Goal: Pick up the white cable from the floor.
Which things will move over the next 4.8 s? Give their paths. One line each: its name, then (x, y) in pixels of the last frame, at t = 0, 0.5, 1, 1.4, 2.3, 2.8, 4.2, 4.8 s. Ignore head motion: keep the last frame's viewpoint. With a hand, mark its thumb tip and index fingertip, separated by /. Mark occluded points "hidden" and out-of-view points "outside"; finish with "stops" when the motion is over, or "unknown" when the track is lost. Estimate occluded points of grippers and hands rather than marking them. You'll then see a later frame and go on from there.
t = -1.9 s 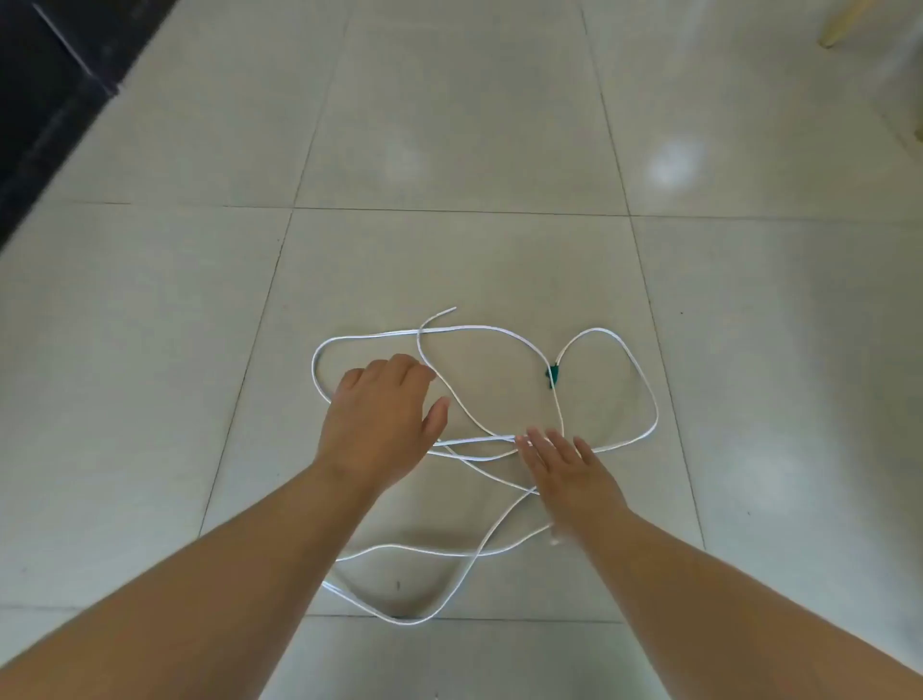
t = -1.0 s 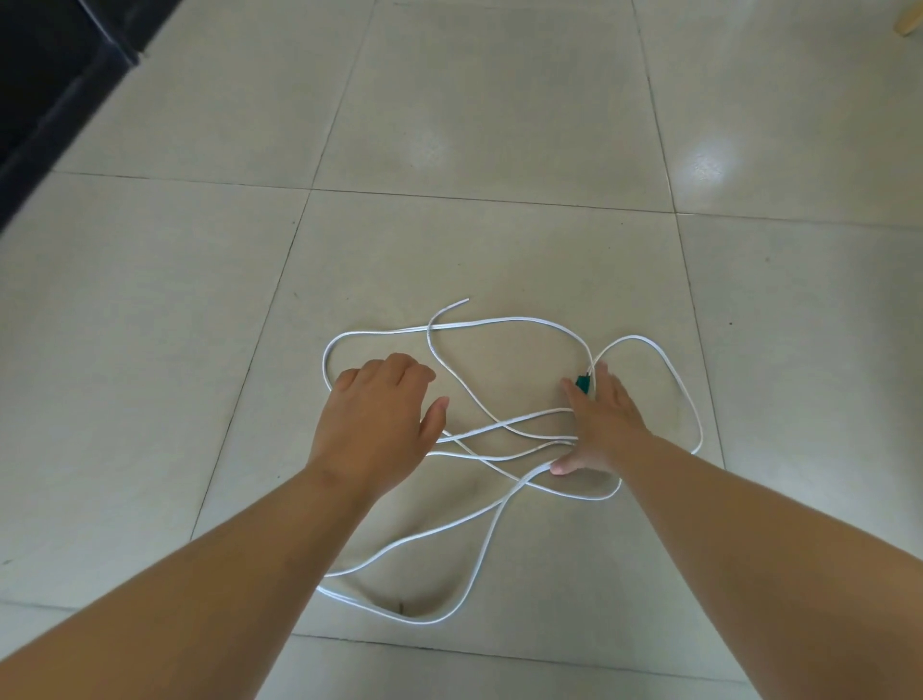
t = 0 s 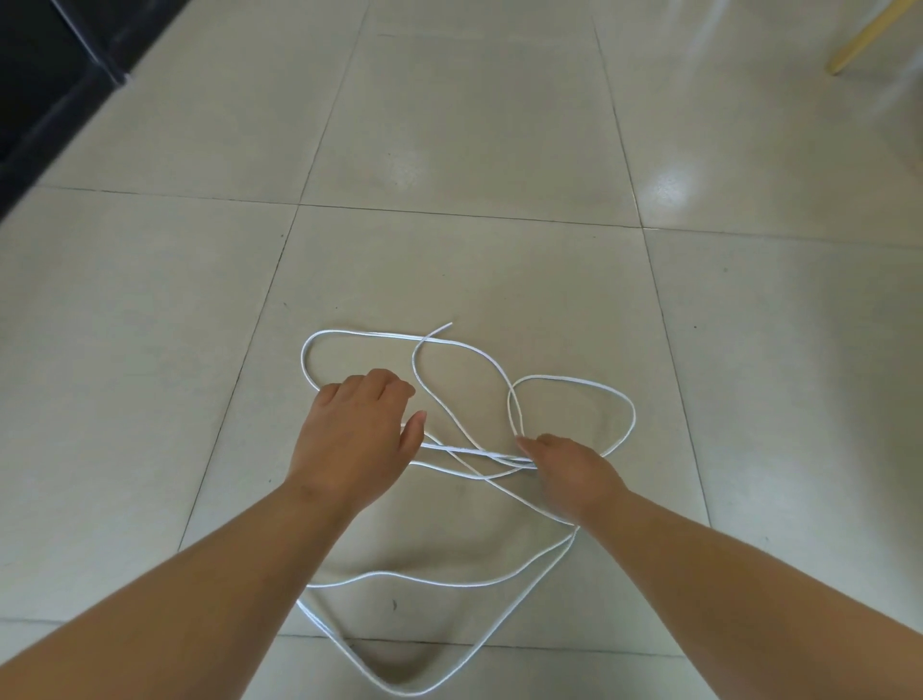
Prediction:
white cable with green connector: (476, 469) (477, 472) (473, 478) (469, 477) (484, 383) hidden hidden hidden
left hand: (412, 417)/(403, 399) (415, 428)/(406, 410) (402, 432)/(392, 416) (397, 433)/(390, 417) (402, 289)/(398, 280) unknown
right hand: (533, 463)/(512, 428) (531, 564)/(520, 438) (541, 494)/(526, 473) (544, 528)/(533, 496) (597, 366)/(583, 354) unknown

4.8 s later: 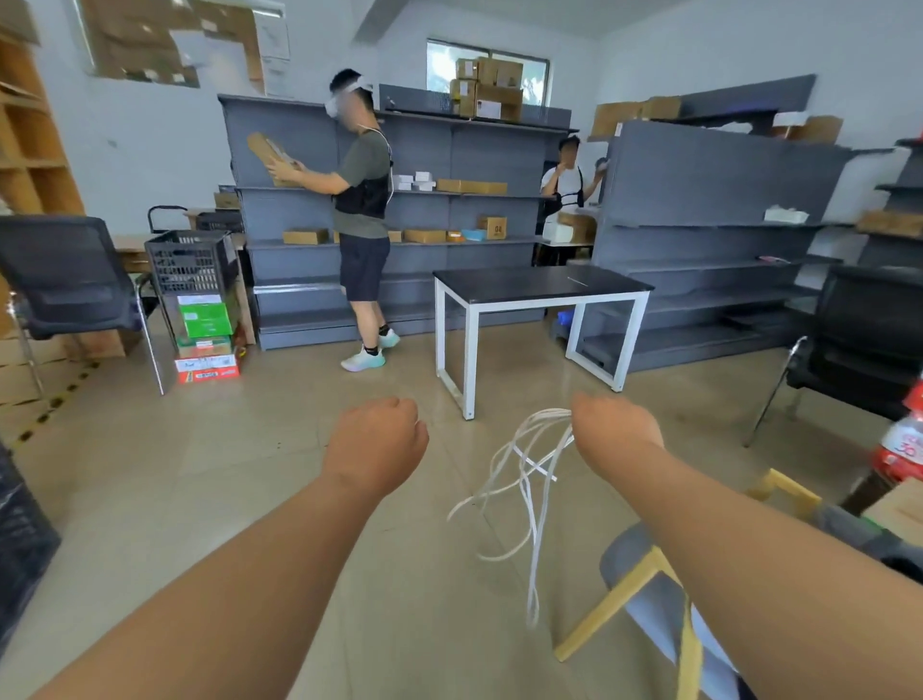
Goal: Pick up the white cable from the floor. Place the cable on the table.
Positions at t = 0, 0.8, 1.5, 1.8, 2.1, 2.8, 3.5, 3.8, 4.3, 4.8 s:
white cable with green connector: (531, 473) (519, 336) (544, 292) (539, 283) (536, 267) (542, 236) (512, 217) (499, 227) (515, 262) (530, 263)
left hand: (417, 412)/(405, 417) (469, 291)/(461, 296) (508, 262)/(502, 266) (509, 252)/(504, 257) (511, 234)/(507, 237) (521, 219)/(518, 222) (495, 199)/(490, 201) (486, 208)/(481, 211) (503, 240)/(500, 243) (520, 251)/(517, 256)
right hand: (607, 427)/(586, 414) (565, 326)/(559, 322) (572, 279)/(567, 279) (565, 267)/(562, 267) (560, 254)/(558, 254) (558, 221)/(557, 222) (521, 200)/(520, 201) (509, 218)/(509, 222) (527, 264)/(526, 265) (545, 271)/(544, 273)

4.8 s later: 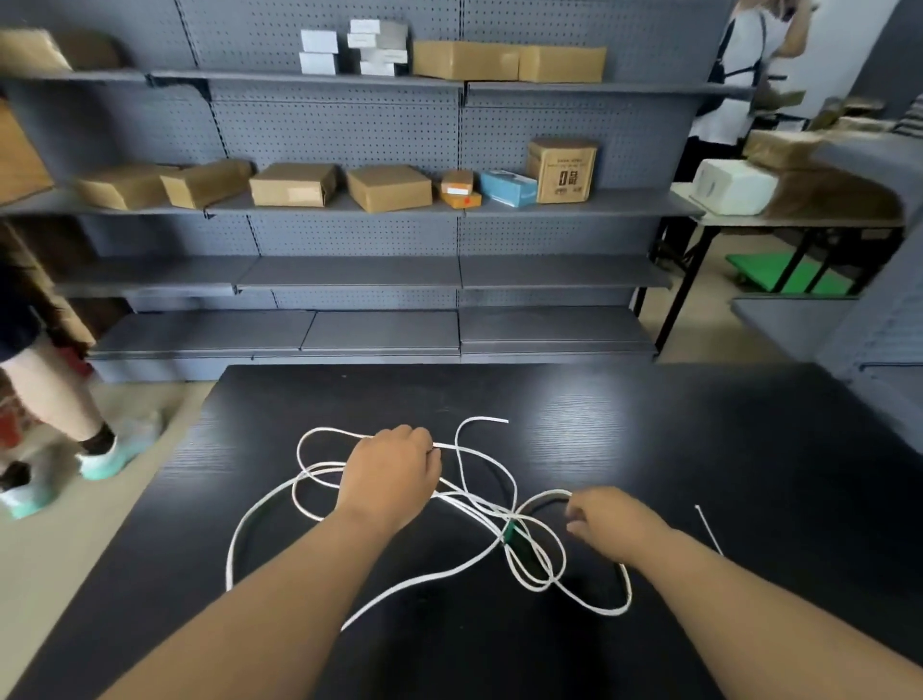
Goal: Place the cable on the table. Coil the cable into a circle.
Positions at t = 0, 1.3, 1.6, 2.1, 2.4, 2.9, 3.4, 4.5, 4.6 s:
white cable with green connector: (469, 512) (450, 503) (458, 492) (370, 454) (248, 311) (49, 150) (13, 190) (385, 120) (411, 107)
left hand: (432, 439)/(423, 447) (406, 440)/(400, 446) (431, 410)/(426, 414) (462, 359)/(461, 312) (369, 304)/(368, 331) (94, 7)/(98, 49) (155, 41)/(163, 51) (333, 150)/(366, 140) (354, 155)/(386, 129)
right hand: (566, 520)/(566, 516) (568, 474)/(555, 472) (597, 417)/(585, 420) (408, 288)/(375, 276) (324, 167)/(287, 143) (310, 182)/(280, 172) (196, 98)/(218, 109) (537, 38)/(517, 64) (564, 41)/(540, 62)

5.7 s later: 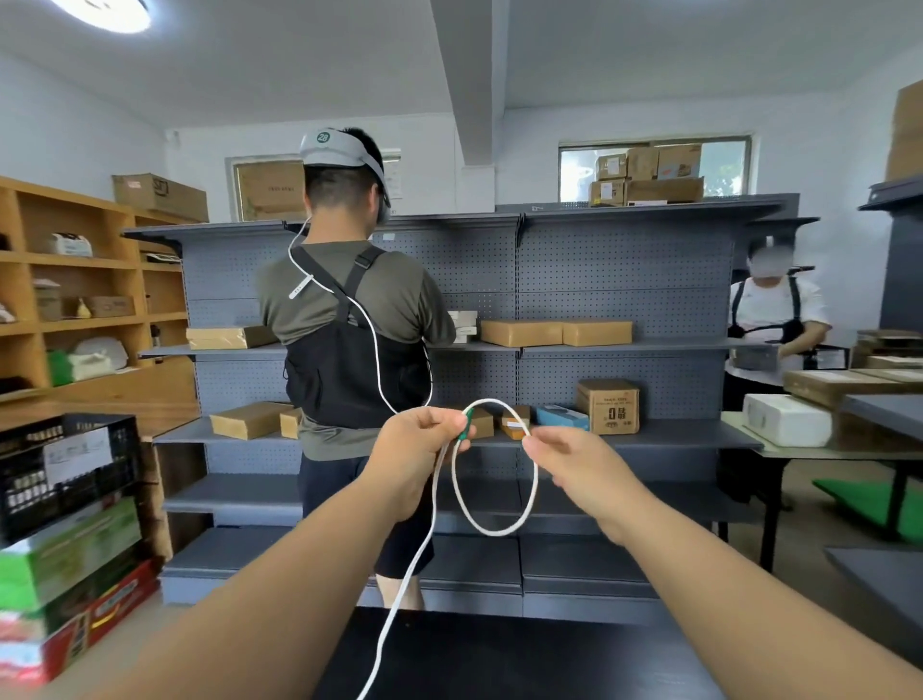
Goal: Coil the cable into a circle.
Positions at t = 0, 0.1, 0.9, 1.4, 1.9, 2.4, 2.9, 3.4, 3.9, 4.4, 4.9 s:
white cable with green connector: (479, 483) (469, 490) (451, 499) (496, 471) (505, 484) (489, 491) (465, 495) (487, 473) (516, 467) (513, 473) (499, 469)
left hand: (463, 415)/(472, 422) (465, 421)/(470, 427) (449, 474)/(451, 469) (468, 454)/(470, 455) (489, 435)/(491, 435) (492, 432)/(494, 434) (469, 451)/(469, 451) (470, 450)/(467, 452) (495, 434)/(498, 432) (499, 414)/(507, 415) (479, 422)/(482, 428)
right hand: (524, 434)/(521, 430) (500, 423)/(499, 403) (480, 418)/(471, 419) (556, 403)/(545, 393) (575, 464)/(566, 457) (511, 435)/(506, 435) (484, 444)/(487, 459) (515, 419)/(519, 431) (560, 420)/(549, 419) (557, 452)/(552, 454) (549, 436)/(537, 438)

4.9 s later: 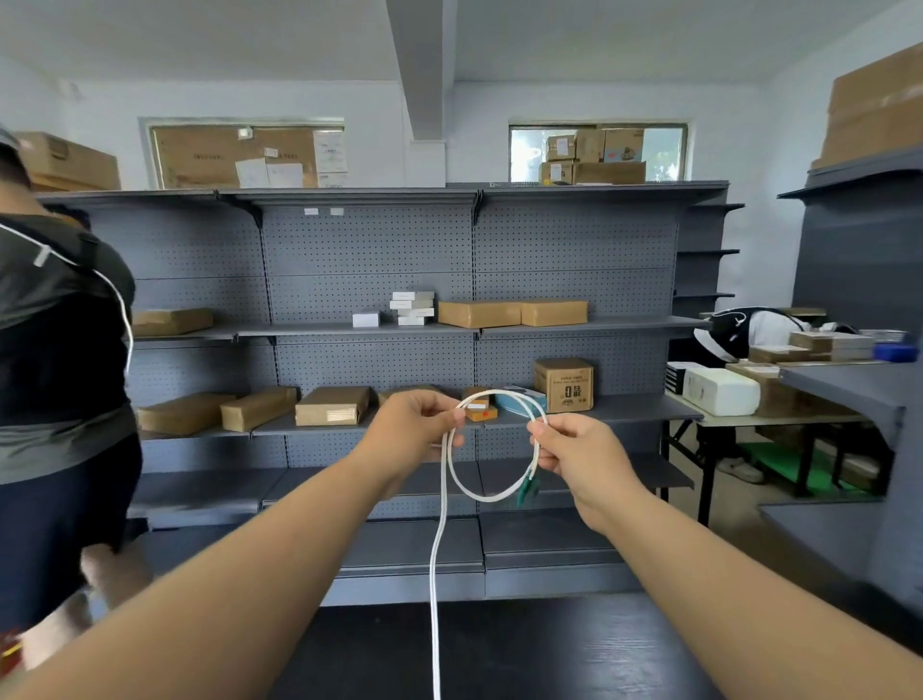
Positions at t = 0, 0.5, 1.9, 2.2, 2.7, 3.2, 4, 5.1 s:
white cable with green connector: (485, 459) (464, 476) (518, 437) (509, 435) (480, 430) (466, 428) (500, 443) (487, 440)
left hand: (462, 410)/(466, 416) (454, 416)/(459, 421) (498, 458)/(494, 445) (479, 447)/(482, 436) (439, 432)/(449, 430) (411, 406)/(430, 406) (478, 457)/(475, 454) (447, 431)/(444, 428)
right hand: (535, 421)/(523, 424) (485, 417)/(498, 441) (573, 374)/(558, 386) (572, 380)/(555, 390) (546, 383)/(527, 393) (532, 385)/(515, 394) (565, 389)/(552, 393) (547, 432)/(534, 439)

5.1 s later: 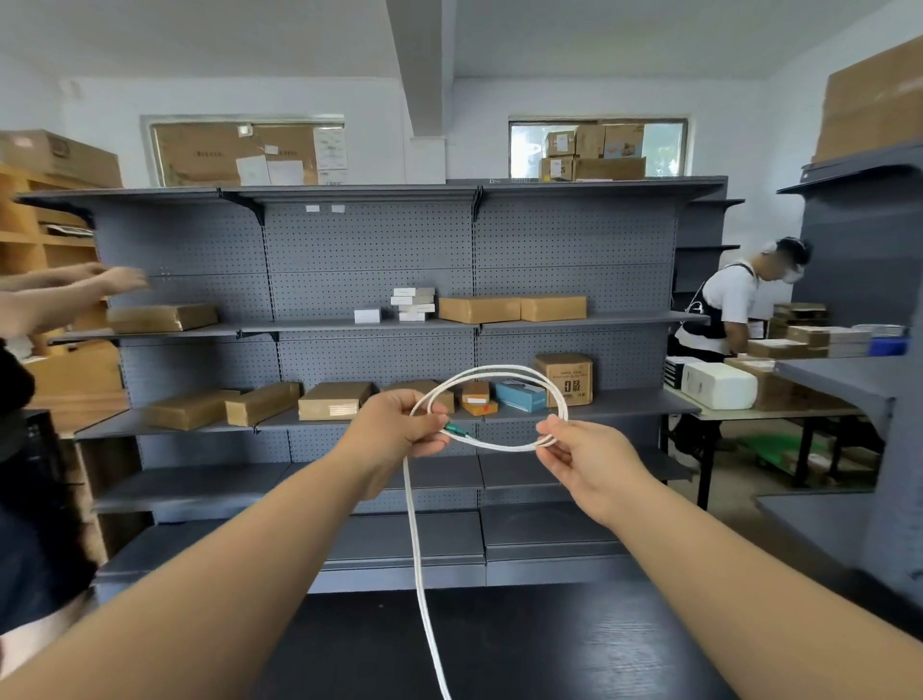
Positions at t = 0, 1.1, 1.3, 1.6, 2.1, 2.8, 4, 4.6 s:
white cable with green connector: (486, 426) (496, 407) (503, 407) (511, 411) (490, 411) (459, 446) (491, 455) (487, 454)
left hand: (447, 417)/(445, 414) (435, 396)/(455, 394) (442, 390)/(464, 390) (451, 390)/(479, 393) (430, 379)/(453, 376) (434, 363)/(449, 372) (465, 390)/(473, 384) (461, 387)/(473, 373)
right hand: (543, 418)/(531, 424) (550, 409)/(543, 409) (552, 410)/(548, 410) (559, 412)/(557, 411) (528, 423)/(520, 423) (476, 382)/(466, 392) (518, 391)/(503, 393) (515, 398)/(497, 388)

